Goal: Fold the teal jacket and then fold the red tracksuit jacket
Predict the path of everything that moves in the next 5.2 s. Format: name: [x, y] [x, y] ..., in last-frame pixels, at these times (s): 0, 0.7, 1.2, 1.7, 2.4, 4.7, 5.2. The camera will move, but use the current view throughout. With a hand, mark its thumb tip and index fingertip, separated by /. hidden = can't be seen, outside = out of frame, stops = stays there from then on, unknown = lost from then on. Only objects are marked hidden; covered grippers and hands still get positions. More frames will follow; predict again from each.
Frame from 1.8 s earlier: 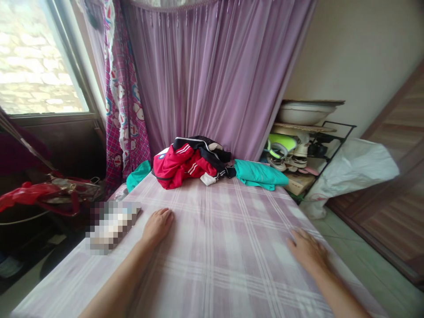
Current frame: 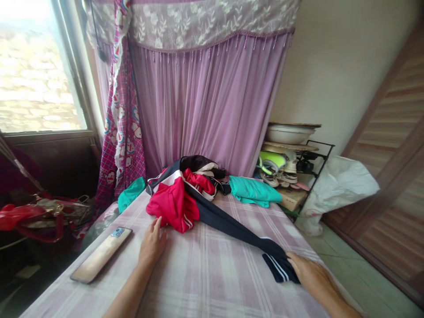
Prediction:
red tracksuit jacket: [182, 201] [184, 207] [189, 229] [209, 229] [230, 245] [205, 227] [202, 231]
left hand: [163, 230]/[161, 217] [165, 228]/[168, 229] [201, 270]/[200, 280] [175, 234]/[170, 220] [202, 223]/[203, 223] unknown
right hand: [291, 258]/[284, 257] [280, 246]/[275, 245] [229, 236]/[226, 229] [267, 244]/[264, 247] [208, 230]/[204, 216] [255, 201]/[254, 198] [247, 206]/[249, 207]

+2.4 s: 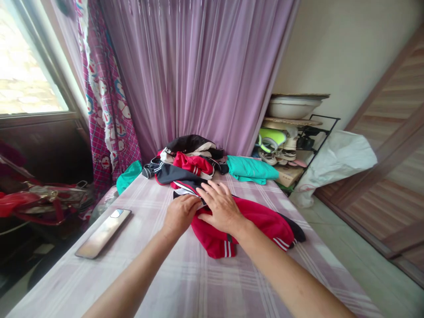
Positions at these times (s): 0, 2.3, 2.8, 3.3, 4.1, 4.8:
red tracksuit jacket: [225, 221] [199, 209] [200, 209] [202, 191] [199, 176] [194, 188]
right hand: [203, 209]/[199, 195] [252, 179]/[251, 176] [244, 184]/[246, 185] [252, 178]/[255, 183] [259, 162]/[260, 164] [217, 205]/[217, 208]

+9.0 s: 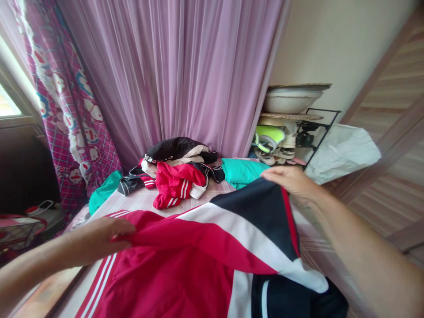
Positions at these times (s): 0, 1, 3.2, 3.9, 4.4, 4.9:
red tracksuit jacket: [199, 256] [192, 249] [190, 259] [205, 273] [202, 255] [203, 236]
left hand: [132, 237]/[132, 240] [133, 235]/[125, 223] [99, 263]/[100, 244] [136, 275]/[138, 257] [150, 197]/[152, 185] [160, 183]/[158, 183]
right hand: [260, 174]/[257, 175] [254, 220]/[253, 204] [268, 178]/[270, 178] [331, 311]/outside unknown

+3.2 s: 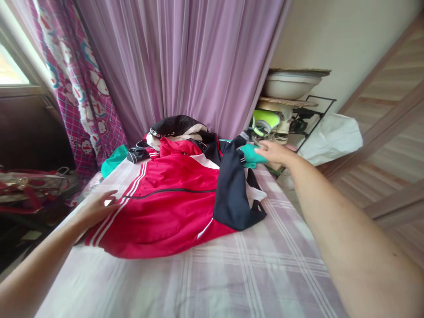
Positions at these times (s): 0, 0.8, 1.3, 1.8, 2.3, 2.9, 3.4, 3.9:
red tracksuit jacket: [185, 203] [196, 215] [195, 208] [197, 196] [195, 197] [195, 197] [192, 203] [193, 204]
left hand: [120, 202]/[118, 194] [147, 212]/[147, 204] [154, 164]/[156, 156] [162, 154]/[161, 155] [180, 154]/[183, 150] [171, 147]/[175, 143] [158, 158]/[156, 154] [146, 236]/[152, 229]
right hand: [249, 150]/[252, 151] [278, 238]/[284, 246] unknown

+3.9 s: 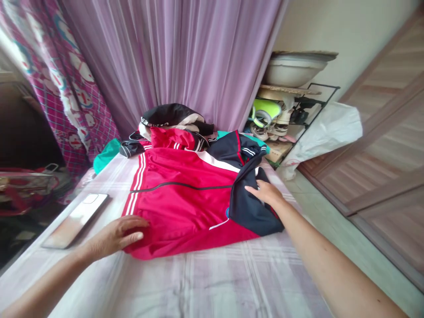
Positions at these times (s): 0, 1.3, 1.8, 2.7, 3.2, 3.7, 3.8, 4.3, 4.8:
red tracksuit jacket: [192, 199] [196, 179] [197, 179] [197, 198] [194, 198] [194, 198] [195, 198] [197, 200] [197, 200]
left hand: [143, 235]/[149, 226] [134, 186]/[133, 189] [121, 185]/[118, 176] [166, 214]/[168, 202] [170, 215]/[169, 199] [141, 183]/[143, 180] [131, 176]/[128, 176] [142, 174]/[140, 177] [136, 181]/[135, 183]
right hand: [246, 186]/[253, 184] [258, 185]/[260, 182] [276, 189]/[271, 188] [233, 206]/[228, 193] [245, 205]/[242, 194] [244, 203]/[241, 193] [244, 203]/[240, 193] [244, 203]/[241, 194] [238, 190]/[234, 186]

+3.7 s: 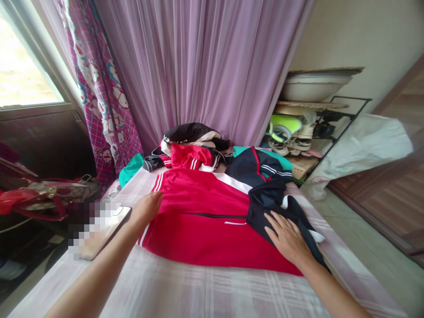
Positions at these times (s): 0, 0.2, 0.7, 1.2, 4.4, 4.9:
red tracksuit jacket: [212, 216] [213, 216] [215, 220] [216, 219] [222, 211] [224, 216]
left hand: [162, 198]/[164, 195] [153, 190]/[150, 189] [163, 188]/[161, 190] [157, 195]/[156, 197] [159, 202]/[153, 205] [154, 223]/[153, 213]
right hand: [268, 227]/[264, 215] [268, 227]/[263, 215] [268, 228]/[264, 216] [261, 212]/[255, 207] [287, 208]/[297, 215] [294, 213]/[300, 221]

